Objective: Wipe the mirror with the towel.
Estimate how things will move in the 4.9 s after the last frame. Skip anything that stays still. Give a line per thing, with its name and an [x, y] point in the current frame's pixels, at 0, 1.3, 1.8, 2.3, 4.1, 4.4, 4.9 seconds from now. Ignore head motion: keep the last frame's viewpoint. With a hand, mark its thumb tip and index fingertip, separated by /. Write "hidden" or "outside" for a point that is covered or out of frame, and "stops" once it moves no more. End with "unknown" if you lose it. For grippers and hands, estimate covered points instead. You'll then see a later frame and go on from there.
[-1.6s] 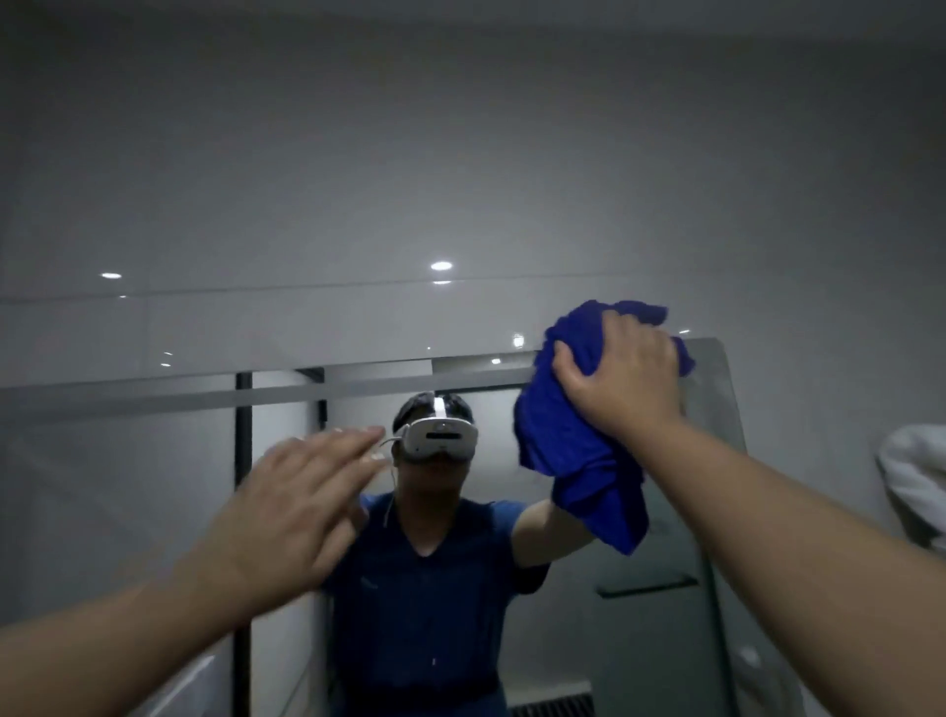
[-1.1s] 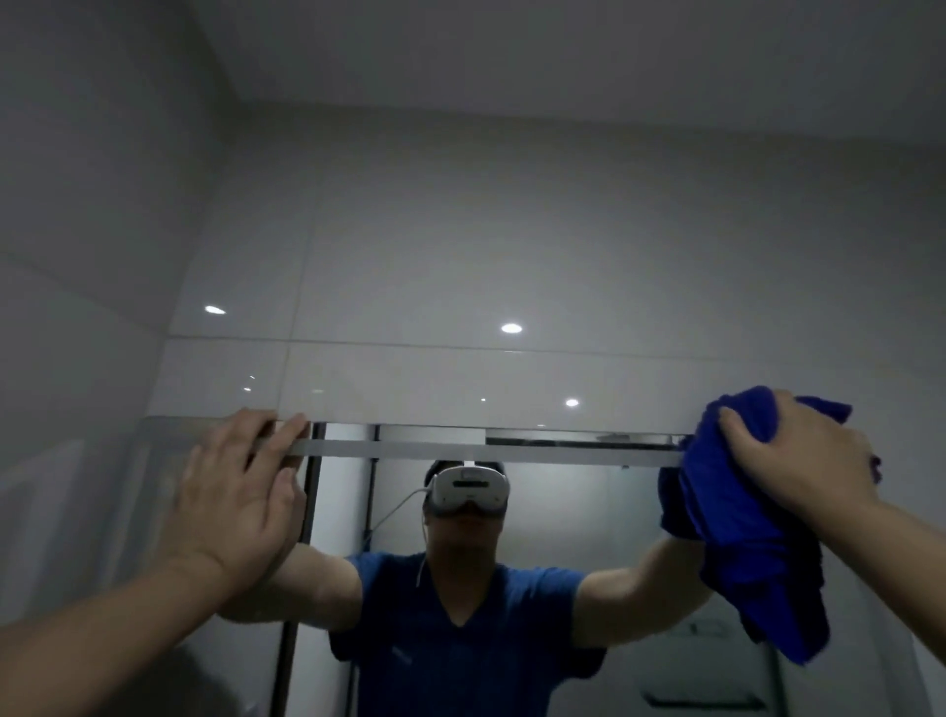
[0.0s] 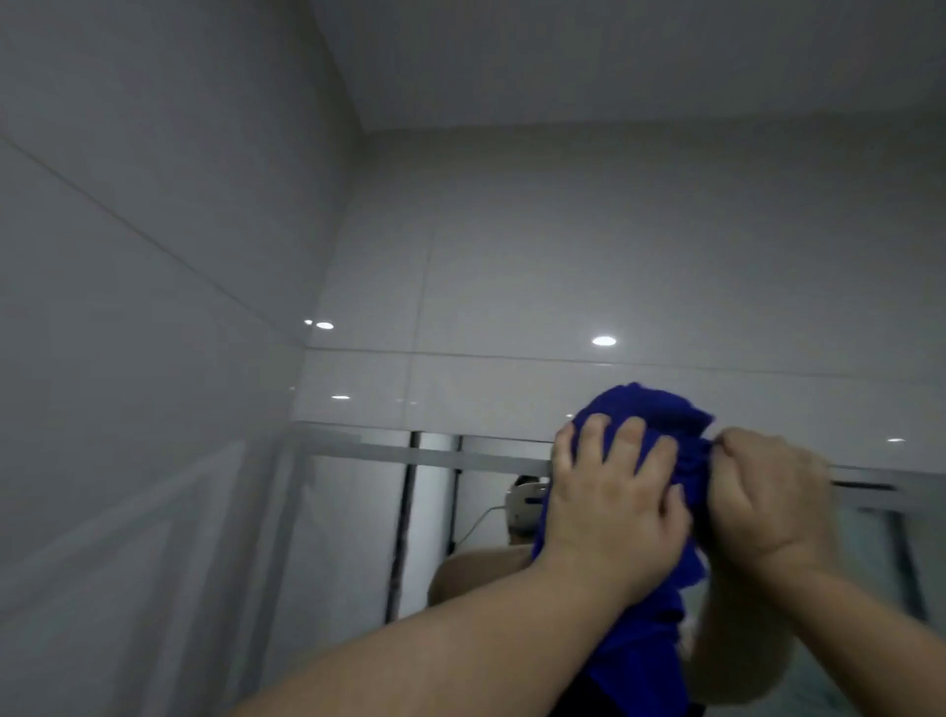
blue towel: [636, 510] [607, 536] hidden hidden [389, 555] outside outside
left hand: [678, 489]/[662, 440] [618, 474]/[614, 436] unknown

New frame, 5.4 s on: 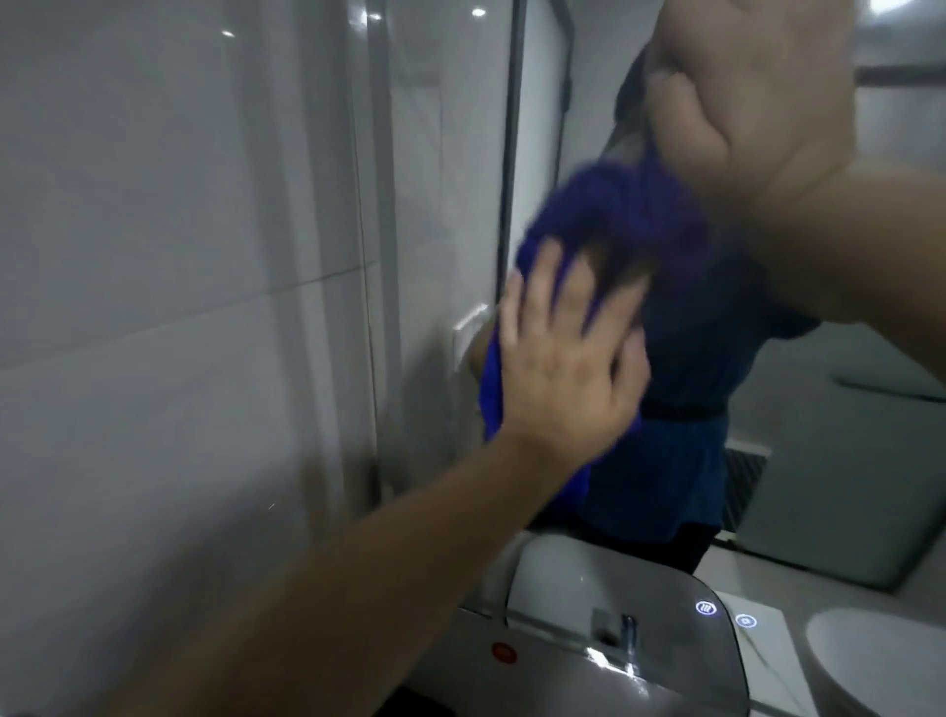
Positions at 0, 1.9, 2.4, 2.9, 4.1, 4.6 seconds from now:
blue towel: hidden [584, 473] [503, 395] [401, 299] [436, 67] outside

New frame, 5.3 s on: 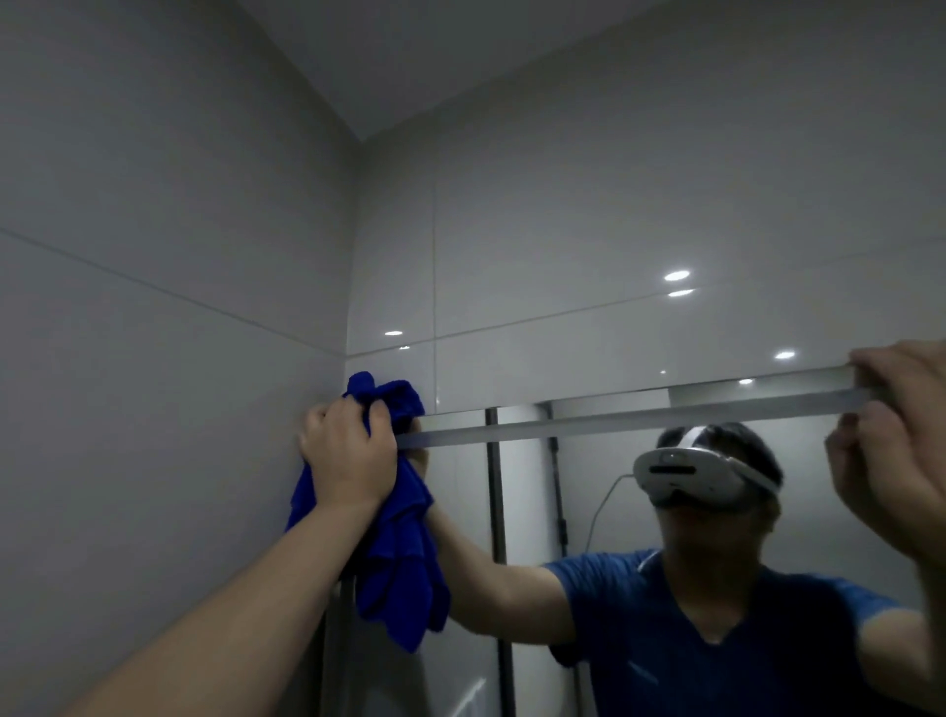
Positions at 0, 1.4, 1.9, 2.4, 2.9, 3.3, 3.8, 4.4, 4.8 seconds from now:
blue towel: [377, 510] [395, 514] [746, 527] [743, 526] [696, 426] outside outside outside outside
left hand: [375, 405]/[369, 431] [393, 410]/[382, 425] [738, 385]/[688, 379] [705, 393]/[722, 338] [588, 384]/[616, 355] [751, 450]/[749, 396] [761, 442]/[752, 380] [759, 439]/[737, 375] [761, 441]/[736, 373]

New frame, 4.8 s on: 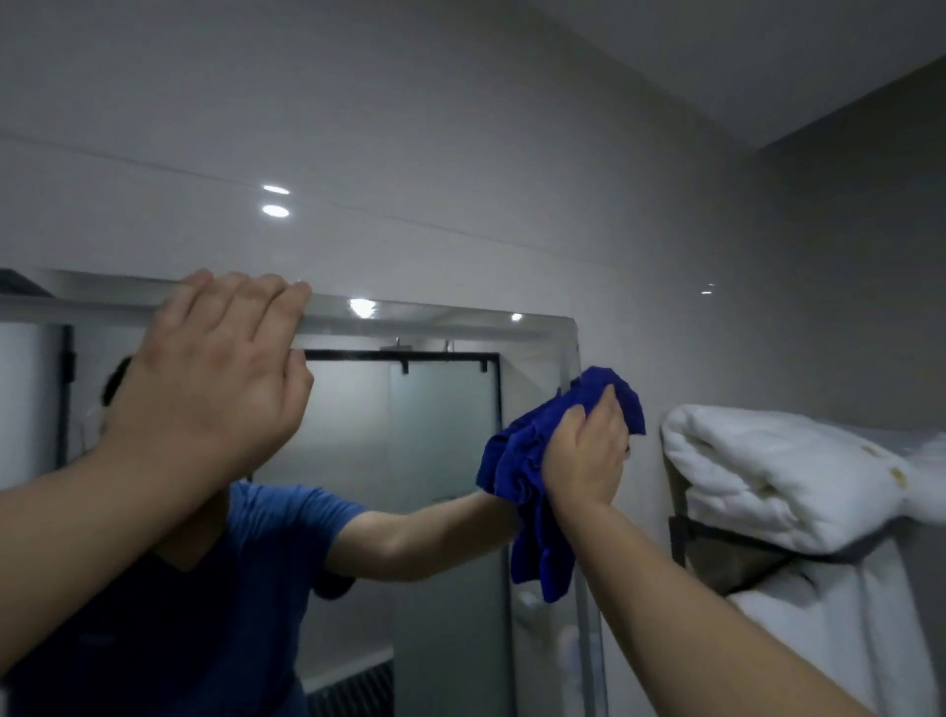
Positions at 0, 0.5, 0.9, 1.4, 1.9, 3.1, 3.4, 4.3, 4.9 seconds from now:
blue towel: [550, 458] [537, 384] [488, 367] [569, 475] outside outside outside outside outside
left hand: [289, 350]/[284, 285] [291, 352]/[286, 286] [305, 361]/[308, 299] [422, 541]/[447, 471] [434, 542]/[451, 471] [431, 548]/[447, 475] [430, 546]/[450, 477] [427, 547]/[445, 474] [427, 546]/[443, 474]
right hand: [581, 405]/[610, 387] [527, 328]/[555, 298] [474, 339]/[508, 292] [586, 443]/[622, 425] outside outside outside outside outside

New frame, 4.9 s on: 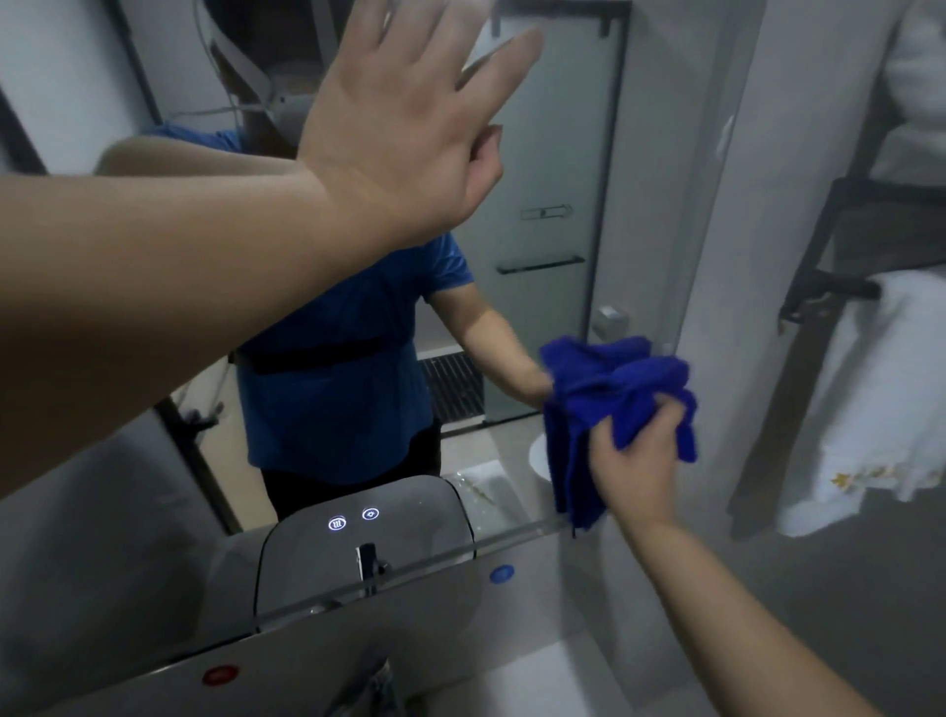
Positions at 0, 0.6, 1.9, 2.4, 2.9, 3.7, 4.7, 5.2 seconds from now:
blue towel: [621, 414] [601, 483] [440, 715] [450, 631] [340, 557] [125, 523] outside outside
left hand: [489, 116]/[518, 6] [489, 120]/[524, 9] [393, 620]/[358, 541] [387, 586]/[444, 581] [260, 553]/[314, 583] [242, 519]/[184, 466] outside [44, 567]/outside
right hand: [600, 416]/[637, 407] [585, 496]/[611, 470] [417, 589]/[422, 577] outside/[9, 156] outside/[25, 134] [1, 153]/[9, 131] [8, 155]/[29, 133] [12, 159]/[31, 137]

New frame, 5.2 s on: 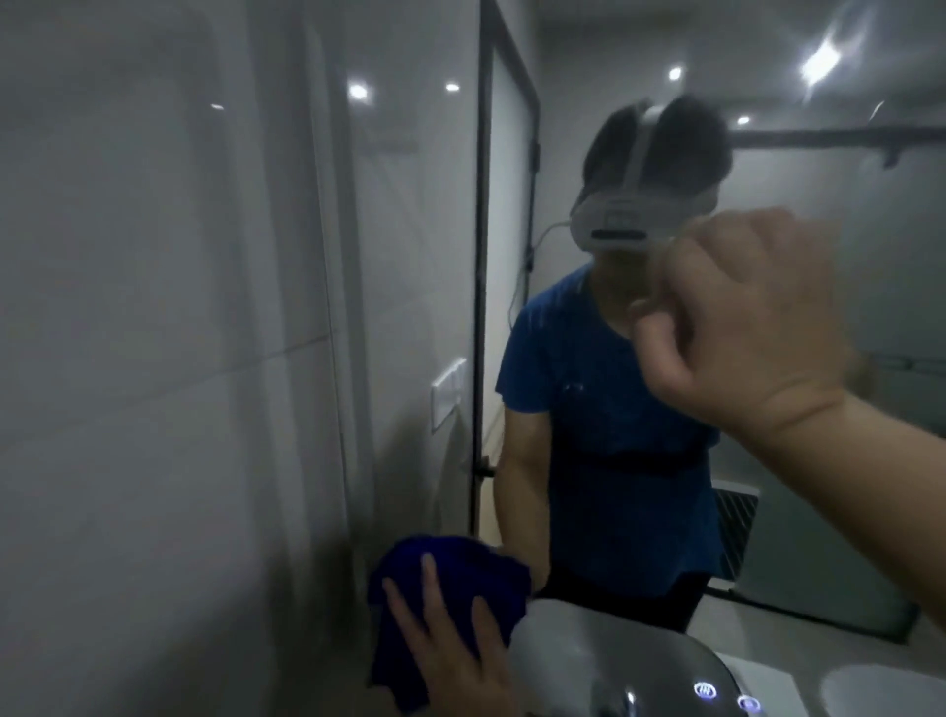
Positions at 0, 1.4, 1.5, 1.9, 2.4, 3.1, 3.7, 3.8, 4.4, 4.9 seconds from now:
blue towel: [443, 606] outside outside [536, 404] outside outside outside outside outside outside
left hand: [474, 583]/[423, 548] outside outside [616, 488]/[656, 400] outside outside outside outside outside outside
right hand: [661, 302]/[683, 289] [662, 313]/[685, 293] [665, 326]/[684, 309] outside outside outside unknown

